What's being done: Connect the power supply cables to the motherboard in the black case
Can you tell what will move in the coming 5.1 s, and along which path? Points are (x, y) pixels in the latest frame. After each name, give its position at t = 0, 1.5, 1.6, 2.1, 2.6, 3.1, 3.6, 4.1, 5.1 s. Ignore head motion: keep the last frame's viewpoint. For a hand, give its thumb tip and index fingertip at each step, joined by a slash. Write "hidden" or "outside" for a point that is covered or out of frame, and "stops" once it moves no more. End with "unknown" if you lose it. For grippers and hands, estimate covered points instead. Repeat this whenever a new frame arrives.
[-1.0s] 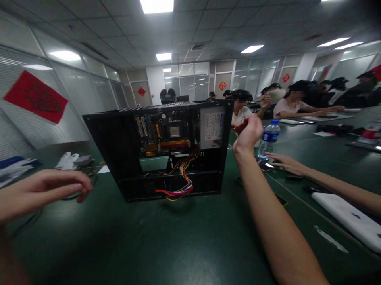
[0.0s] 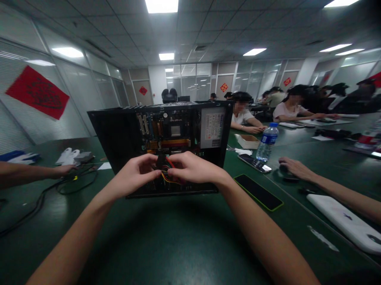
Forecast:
multicolored power supply cable bundle with black connector: (167, 169) (177, 156) (177, 156) (177, 157) (177, 158) (178, 159) (179, 158) (175, 159) (179, 162)
left hand: (162, 173)/(164, 164) (170, 153)/(165, 142) (170, 154)/(165, 142) (170, 154)/(165, 141) (169, 154)/(165, 143) (170, 156)/(167, 143) (172, 155)/(169, 141) (170, 153)/(171, 161) (173, 157)/(172, 163)
right hand: (166, 173)/(168, 175) (170, 146)/(172, 154) (169, 147)/(172, 155) (170, 147)/(173, 155) (171, 148)/(172, 157) (169, 149)/(170, 156) (169, 150)/(171, 155) (174, 145)/(175, 151) (181, 150)/(183, 157)

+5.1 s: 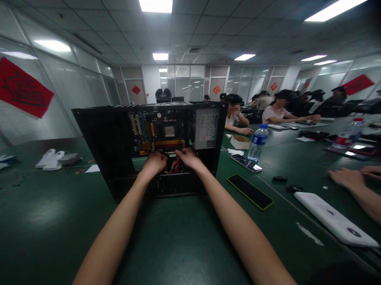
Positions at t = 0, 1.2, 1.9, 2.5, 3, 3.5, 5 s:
left hand: (167, 158)/(167, 165) (167, 157)/(167, 162) (167, 157)/(166, 162) (165, 157)/(166, 164) (166, 157)/(167, 163) (166, 157)/(167, 163) (166, 154)/(165, 157)
right hand: (175, 151)/(178, 158) (171, 154)/(169, 156) (168, 154)/(167, 158) (168, 153)/(168, 156) (169, 154)/(168, 156) (168, 153)/(168, 155) (176, 156)/(175, 159)

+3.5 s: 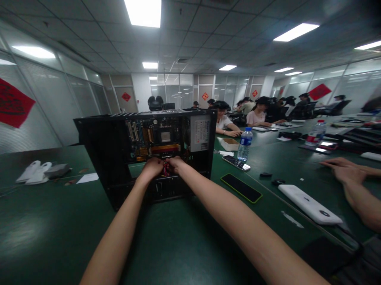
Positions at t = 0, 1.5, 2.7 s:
right hand: (165, 158)/(165, 160) (173, 161)/(172, 163) (203, 138)/(195, 134)

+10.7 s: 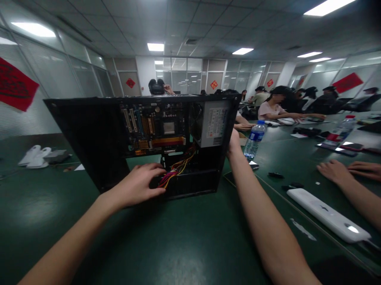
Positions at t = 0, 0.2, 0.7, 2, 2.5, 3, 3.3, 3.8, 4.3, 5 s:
multicolored power supply cable bundle with black connector: (168, 177) (170, 173) (162, 165) (161, 159) (169, 159) (170, 157) (172, 155) (170, 162) stops
left hand: (165, 188)/(167, 172) (167, 181)/(171, 178) (168, 168)/(174, 160) (161, 166)/(162, 148) (164, 158)/(159, 143) (165, 157)/(158, 138) (165, 150)/(166, 149) (162, 156)/(164, 162) (165, 158)/(165, 162) (166, 156)/(165, 159)
right hand: (224, 117)/(220, 122) (241, 107)/(235, 109) (153, 164)/(153, 158) (158, 155)/(159, 155) (164, 147)/(161, 136) (166, 145)/(162, 136) (164, 140)/(170, 129) (171, 152)/(174, 146) (172, 156)/(176, 151) (171, 154)/(176, 150)

